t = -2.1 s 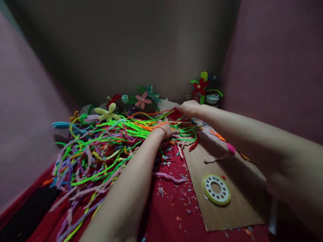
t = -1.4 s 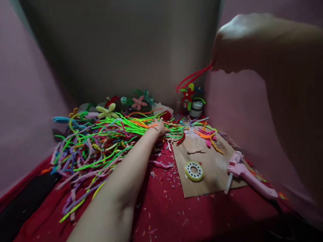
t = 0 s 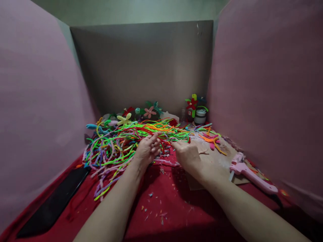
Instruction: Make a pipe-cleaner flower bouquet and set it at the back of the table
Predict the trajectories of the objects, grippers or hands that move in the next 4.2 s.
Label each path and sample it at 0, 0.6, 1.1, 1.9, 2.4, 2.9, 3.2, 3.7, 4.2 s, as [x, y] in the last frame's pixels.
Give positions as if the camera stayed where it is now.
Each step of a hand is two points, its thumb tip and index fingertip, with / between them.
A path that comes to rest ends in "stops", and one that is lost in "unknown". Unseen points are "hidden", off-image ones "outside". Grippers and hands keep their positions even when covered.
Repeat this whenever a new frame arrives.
red pipe cleaner: [163, 139] [169, 127] [166, 117] [178, 127] [189, 126] [180, 132] [174, 135] [170, 147] [167, 143]
curved red pipe cleaner: [145, 132] [143, 146] [140, 150] [135, 153] [133, 155] [130, 155] [129, 158] stops
left hand: [158, 135]/[160, 135] [154, 135]/[154, 134] [149, 132]/[149, 131] [166, 140]/[166, 141] [171, 158]/[167, 161] [179, 146]/[176, 140] [171, 140]/[172, 141] [168, 139]/[167, 141] [166, 138]/[164, 139]
right hand: [176, 147]/[173, 148] [180, 138]/[180, 138] [191, 134]/[192, 124] [174, 133]/[174, 135] [184, 130]/[185, 130] [180, 133]/[180, 133] [174, 138]/[173, 138] [168, 147]/[169, 149] [168, 146]/[169, 148]

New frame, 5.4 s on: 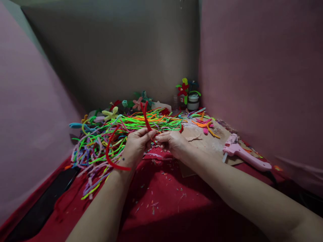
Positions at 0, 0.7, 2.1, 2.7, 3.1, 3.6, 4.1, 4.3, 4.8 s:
left hand: [156, 132]/[155, 134] [155, 132]/[152, 133] [152, 131]/[147, 129] [156, 136]/[157, 135] [155, 140]/[157, 142] [154, 140]/[153, 145] [154, 135]/[152, 137] [154, 135]/[154, 132] [155, 137]/[151, 142]

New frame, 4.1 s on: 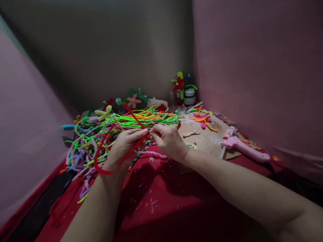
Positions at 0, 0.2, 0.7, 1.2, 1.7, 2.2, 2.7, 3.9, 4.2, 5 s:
red pipe cleaner: [147, 132] [149, 132] [148, 129] [147, 127] [147, 132] [151, 128] [151, 124] [152, 128] [154, 125] [155, 128]
left hand: [148, 132]/[146, 135] [148, 133]/[148, 129] [150, 135]/[146, 140] [146, 132]/[145, 136] [146, 133]/[147, 137] [147, 131]/[148, 131] [156, 134]/[154, 139] [155, 137]/[154, 138] [155, 137]/[153, 141] [157, 137]/[156, 137]
right hand: [151, 134]/[151, 138] [151, 133]/[150, 137] [151, 136]/[151, 142] [150, 134]/[150, 140] [149, 134]/[148, 139] [152, 130]/[152, 138] [153, 126]/[152, 131] [155, 132]/[151, 133] [157, 131]/[153, 131] [155, 132]/[154, 132]

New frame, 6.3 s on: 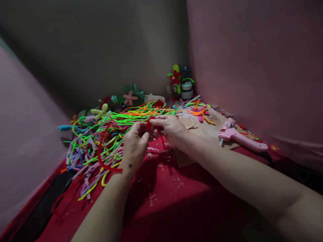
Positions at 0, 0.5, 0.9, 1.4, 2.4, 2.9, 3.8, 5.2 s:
red pipe cleaner: [150, 123] [151, 123] [142, 119] [145, 120] [148, 122] [153, 127] [151, 127] [144, 135]
curved red pipe cleaner: [99, 151] [93, 155] [92, 156] [95, 154] [95, 154] [94, 153] [93, 154] [88, 159]
left hand: [153, 132]/[152, 128] [151, 129]/[151, 129] [145, 127]/[142, 127] [148, 130]/[148, 128] [150, 130]/[152, 128] [152, 137]/[152, 137] [156, 134]/[154, 138] [145, 132]/[143, 135]
right hand: [150, 122]/[153, 123] [150, 122]/[152, 124] [147, 129]/[149, 132] [151, 115]/[153, 117] [146, 121]/[147, 124] [149, 118]/[152, 124] [147, 120]/[151, 126] [145, 136]/[151, 145]

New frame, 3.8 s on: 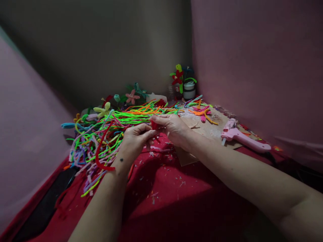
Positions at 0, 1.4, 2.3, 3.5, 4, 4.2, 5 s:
red pipe cleaner: [154, 125] [147, 133] [148, 137] [147, 128] [145, 131] stops
curved red pipe cleaner: [97, 151] [92, 155] [93, 155] [90, 150] [87, 151] [89, 152] [89, 153]
left hand: [158, 132]/[156, 136] [147, 130]/[145, 134] [147, 134]/[145, 140] [146, 127]/[147, 125] [146, 135]/[147, 129] [149, 136]/[147, 131] [148, 138]/[145, 129]
right hand: [150, 119]/[154, 124] [148, 135]/[153, 143] [151, 137]/[151, 143] [145, 135]/[150, 139] [149, 135]/[151, 140] [151, 136]/[153, 139] [147, 138]/[155, 136]

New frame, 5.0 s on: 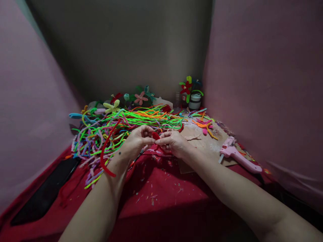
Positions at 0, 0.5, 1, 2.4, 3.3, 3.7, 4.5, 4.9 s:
red pipe cleaner: [155, 136] [155, 138] [157, 137] [157, 139] [161, 132] stops
curved red pipe cleaner: [103, 150] [101, 151] [103, 149] [105, 150] [105, 148] [111, 147] stops
left hand: [156, 143]/[154, 134] [155, 144]/[155, 133] [158, 141]/[159, 138] [159, 135]/[158, 137] [162, 135]/[160, 140] [159, 139]/[159, 143] [165, 136]/[164, 136] [165, 137]/[162, 140]
right hand: [156, 143]/[162, 142] [152, 144]/[159, 149] [154, 143]/[162, 147] [155, 145]/[163, 147] [158, 135]/[164, 140] [159, 136]/[167, 141] [163, 130]/[167, 132] [163, 128]/[167, 133]

